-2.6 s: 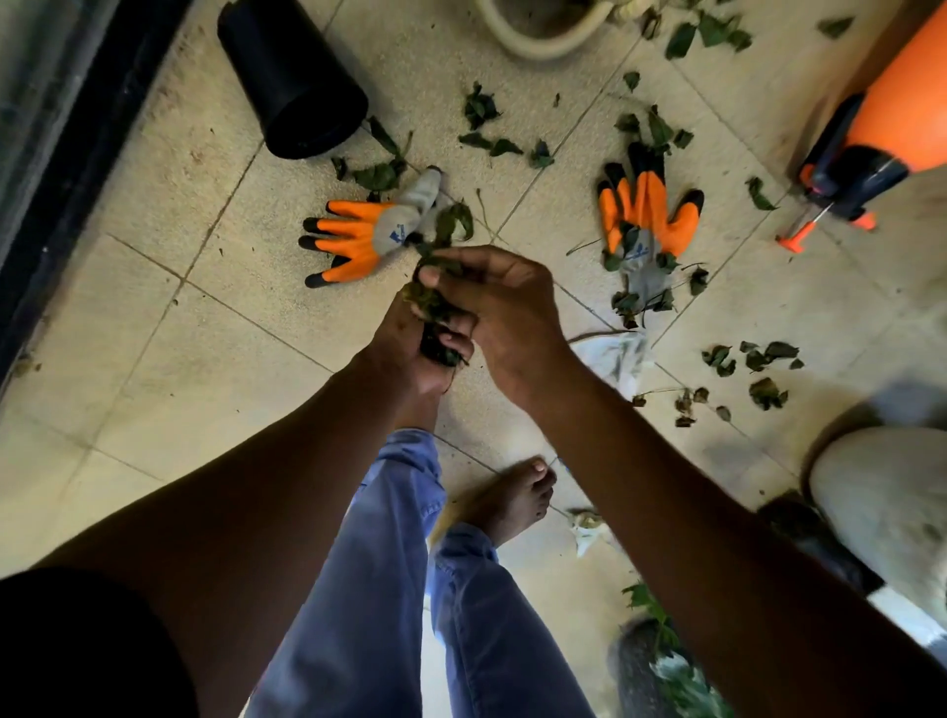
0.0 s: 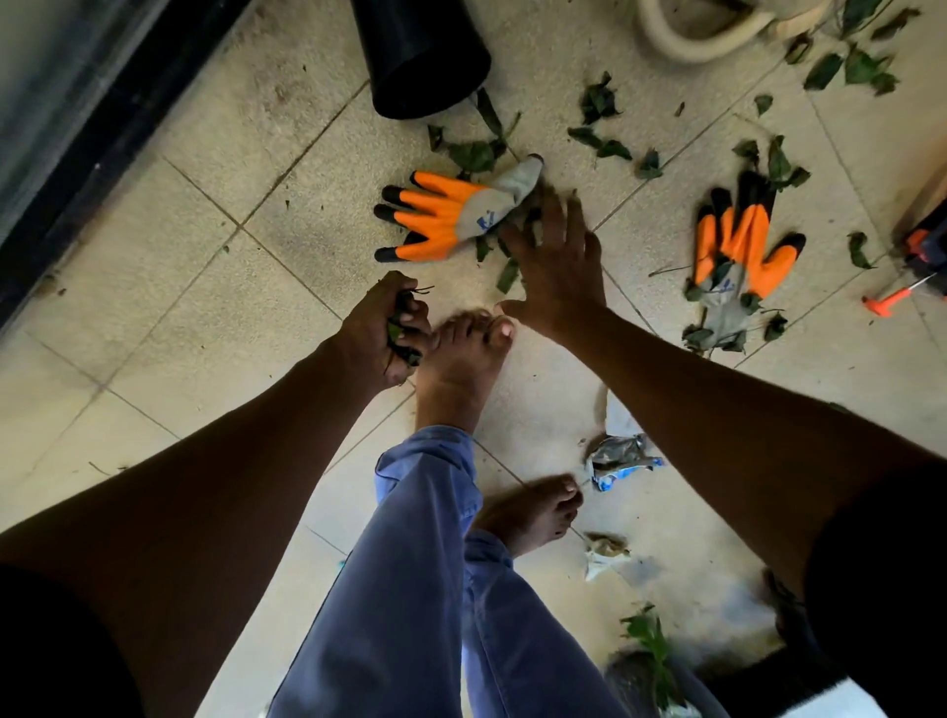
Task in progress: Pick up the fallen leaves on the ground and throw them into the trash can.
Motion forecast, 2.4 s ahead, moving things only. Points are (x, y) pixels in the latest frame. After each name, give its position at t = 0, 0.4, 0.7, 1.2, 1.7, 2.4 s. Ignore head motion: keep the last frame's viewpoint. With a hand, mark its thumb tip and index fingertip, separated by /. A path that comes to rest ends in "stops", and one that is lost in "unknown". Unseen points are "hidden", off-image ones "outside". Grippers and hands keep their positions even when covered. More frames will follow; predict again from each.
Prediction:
bunch of green leaves: (401, 329) (403, 339) (405, 346) (408, 357) (407, 364) (424, 343)

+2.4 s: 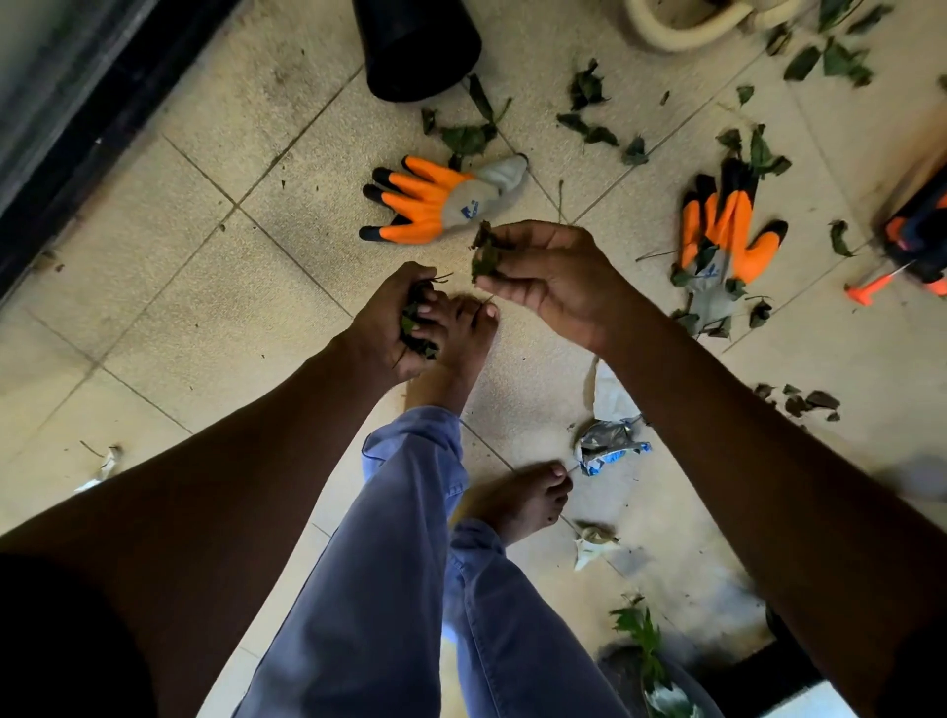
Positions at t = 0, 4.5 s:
bunch of green leaves: (416, 321) (386, 311)
left hand: (447, 273)/(463, 286) (400, 259)/(377, 271)
right hand: (491, 269)/(482, 246) (475, 274)/(470, 268)

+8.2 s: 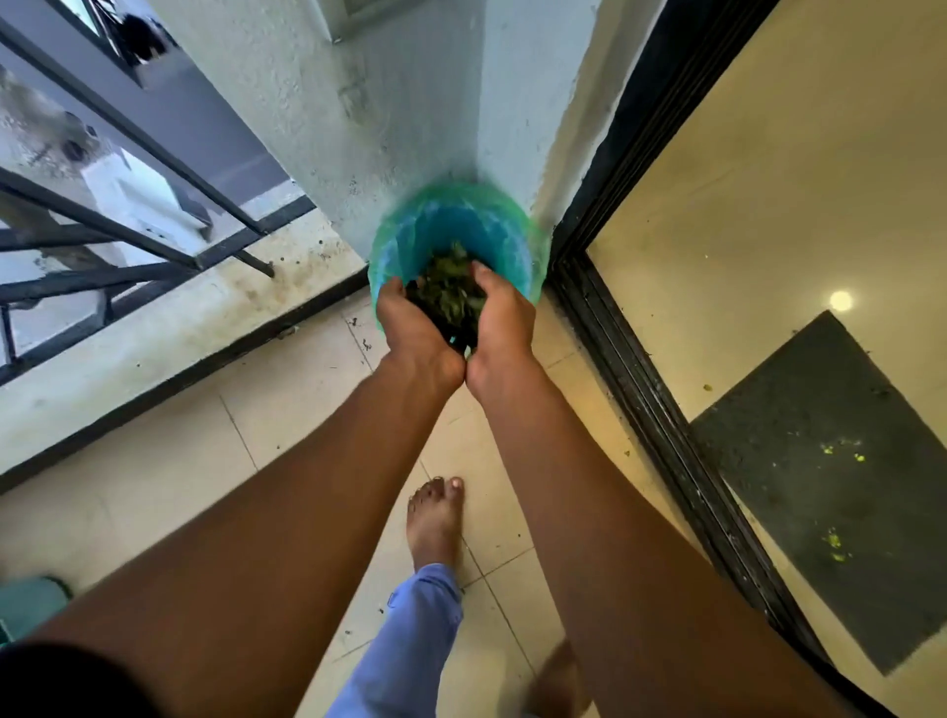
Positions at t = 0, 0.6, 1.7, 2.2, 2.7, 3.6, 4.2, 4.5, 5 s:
bunch of green leaves: (447, 293) (456, 263) hidden hidden hidden hidden hidden hidden hidden
left hand: (413, 322)/(461, 322) (405, 371)/(414, 388) outside outside outside outside outside outside outside
right hand: (462, 273)/(459, 268) (516, 238)/(493, 250) outside outside outside outside outside outside outside

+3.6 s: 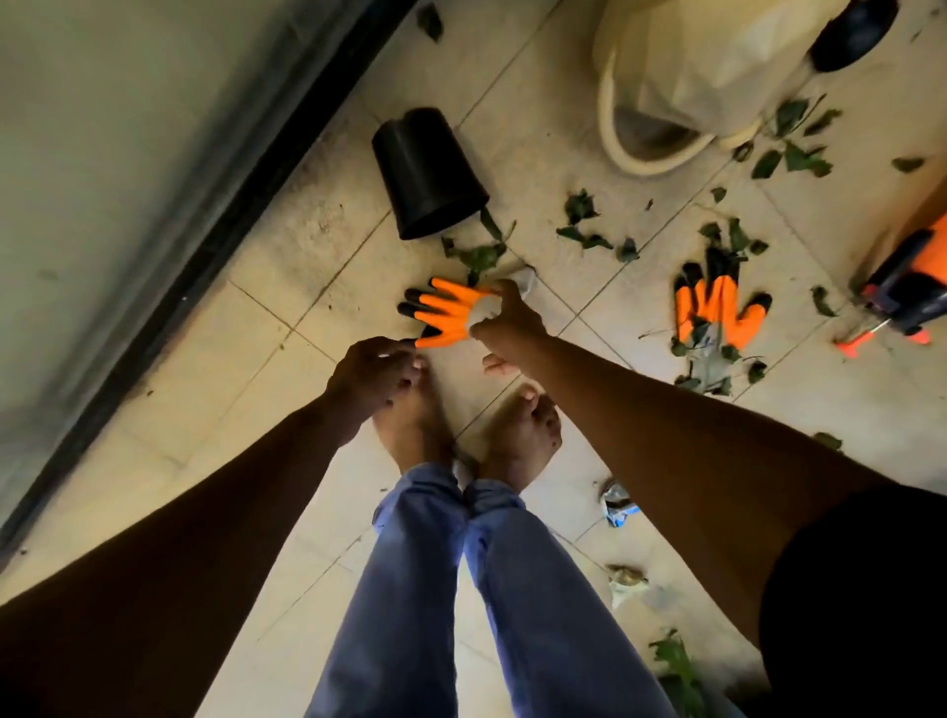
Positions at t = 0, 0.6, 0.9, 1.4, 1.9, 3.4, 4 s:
bunch of green leaves: (479, 256) (479, 256) (479, 256) (469, 259) (447, 275) (394, 399) (382, 387)
orange and grey gardening glove: (465, 311) (372, 330) (334, 324) stops
left hand: (409, 358)/(420, 359) (319, 290)/(322, 271) (342, 299)/(358, 291) (338, 363)/(353, 353) (362, 366)/(378, 350) (389, 371)/(394, 378) (374, 353)/(387, 365)
right hand: (479, 327)/(454, 297) (388, 379)/(369, 349) (483, 305)/(457, 232) (486, 298)/(459, 260) (466, 288)/(445, 275) (430, 329)/(447, 269) (450, 295)/(457, 287)

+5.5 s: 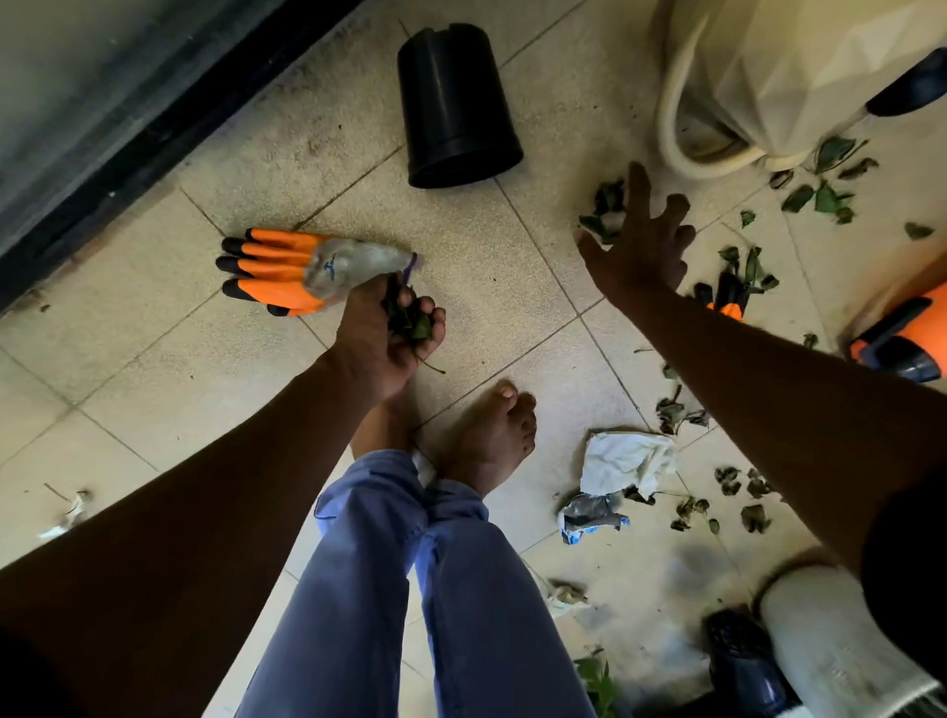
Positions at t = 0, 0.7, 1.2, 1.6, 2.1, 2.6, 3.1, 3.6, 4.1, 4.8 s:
bunch of green leaves: (408, 317) (451, 319) (462, 255) (409, 193) (397, 184) (441, 220) (601, 363) (543, 403) (525, 384) (538, 374)
left hand: (405, 280)/(405, 300) (445, 283)/(451, 302) (463, 224)/(469, 233) (419, 155)/(438, 146) (408, 148)/(389, 154) (456, 170)/(447, 182) (633, 294)/(635, 343) (575, 371)/(572, 386) (556, 361)/(550, 371) (565, 354)/(564, 361)
right hand: (583, 236)/(640, 169) (579, 239)/(572, 231) (479, 255)/(485, 244) (417, 225)/(410, 183) outside (533, 124)/(528, 87) (686, 434)/(641, 373) (701, 380)/(739, 360) (661, 381)/(663, 376) (664, 378)/(682, 336)

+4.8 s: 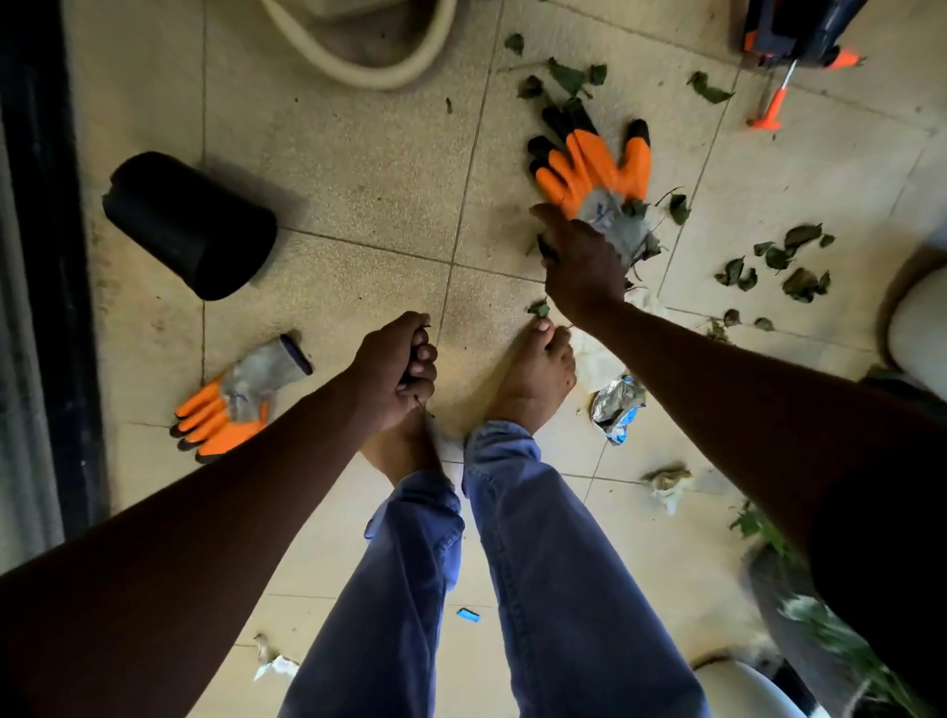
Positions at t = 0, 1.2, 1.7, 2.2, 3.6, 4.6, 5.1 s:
bunch of green leaves: (410, 363) (422, 329) (460, 323) (494, 348) (480, 321) (491, 313) (500, 315)
white cloth: (599, 352) (599, 352) (599, 352) (607, 341) (445, 272) stops
left hand: (428, 324)/(415, 338) (439, 288)/(430, 315) (480, 289)/(470, 308) (513, 311)/(506, 324) (509, 279)/(493, 299) (514, 278)/(498, 288) (527, 279)/(510, 290)
right hand: (558, 255)/(540, 207) (427, 337)/(433, 326) (479, 351)/(465, 336) (642, 346)/(648, 332) (569, 312)/(584, 310) (627, 254)/(664, 232) (658, 247)/(662, 229)

